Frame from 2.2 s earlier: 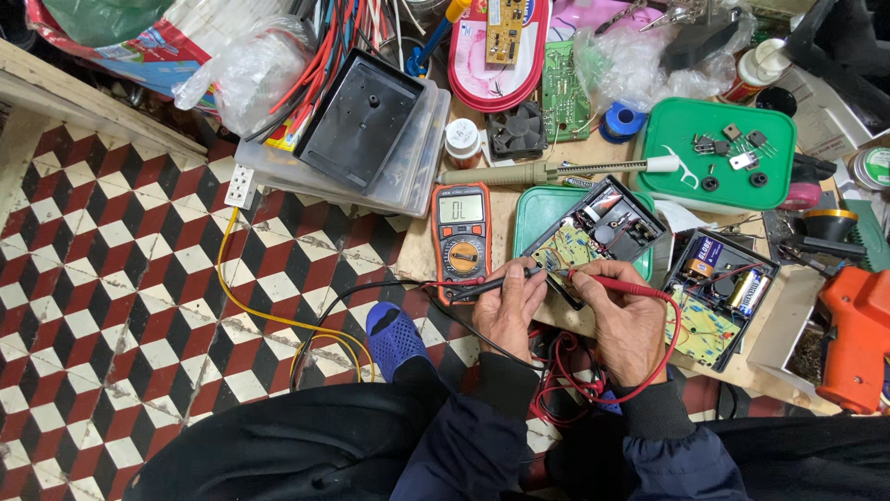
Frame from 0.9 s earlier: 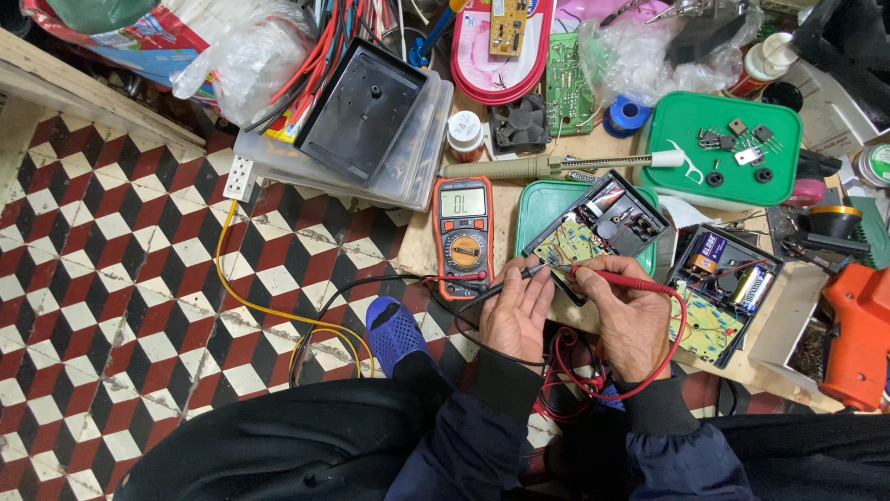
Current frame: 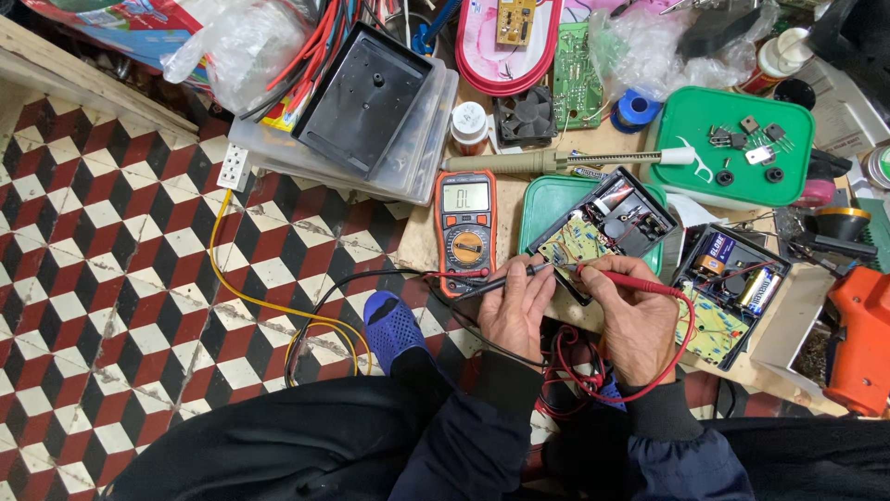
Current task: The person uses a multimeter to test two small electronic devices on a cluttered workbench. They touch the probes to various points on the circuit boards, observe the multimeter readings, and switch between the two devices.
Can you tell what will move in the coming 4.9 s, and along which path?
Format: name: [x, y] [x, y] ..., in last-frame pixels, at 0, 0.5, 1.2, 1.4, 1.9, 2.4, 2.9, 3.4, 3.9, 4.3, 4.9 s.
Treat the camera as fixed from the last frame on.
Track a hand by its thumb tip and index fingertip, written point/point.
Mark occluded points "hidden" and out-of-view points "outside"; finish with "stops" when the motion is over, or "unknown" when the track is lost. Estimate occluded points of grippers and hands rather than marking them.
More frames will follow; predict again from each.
left hand: [516, 264]/[523, 255] [522, 269]/[528, 257] [521, 270]/[535, 263] [522, 273]/[536, 267] [523, 275]/[534, 269] [516, 271]/[534, 266] [514, 274]/[531, 267] [517, 273]/[532, 263] [511, 274]/[527, 264] stops

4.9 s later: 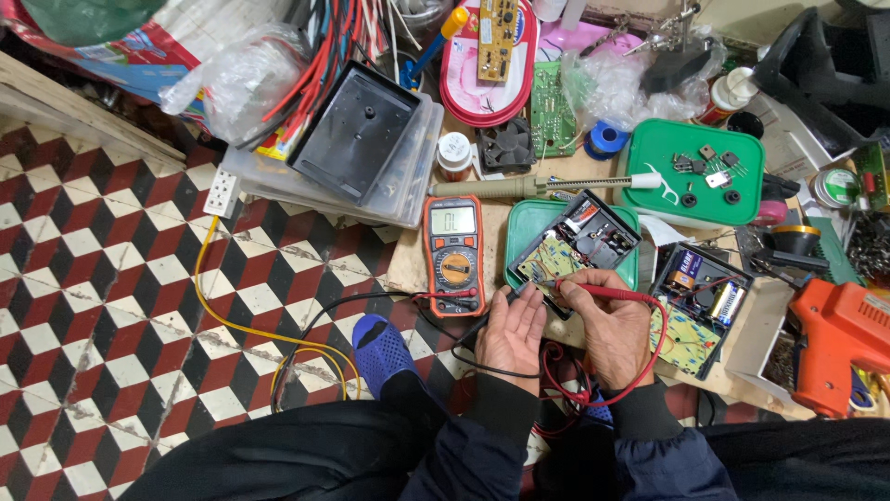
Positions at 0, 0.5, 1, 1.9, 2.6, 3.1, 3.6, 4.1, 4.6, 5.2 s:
black multimeter probe: [489, 313] [501, 311] [569, 362] [604, 352] [611, 350] stops
red multimeter probe: [608, 292] [616, 290] [749, 403] [738, 394] stops
left hand: [497, 293]/[511, 285] [501, 292]/[514, 284] [598, 356]/[595, 349] [646, 352]/[640, 343] [653, 350]/[646, 340] [658, 349]/[656, 341] stops
right hand: [568, 283]/[571, 278] [568, 280]/[572, 276] [713, 374]/[714, 366] [696, 366]/[705, 367] stops

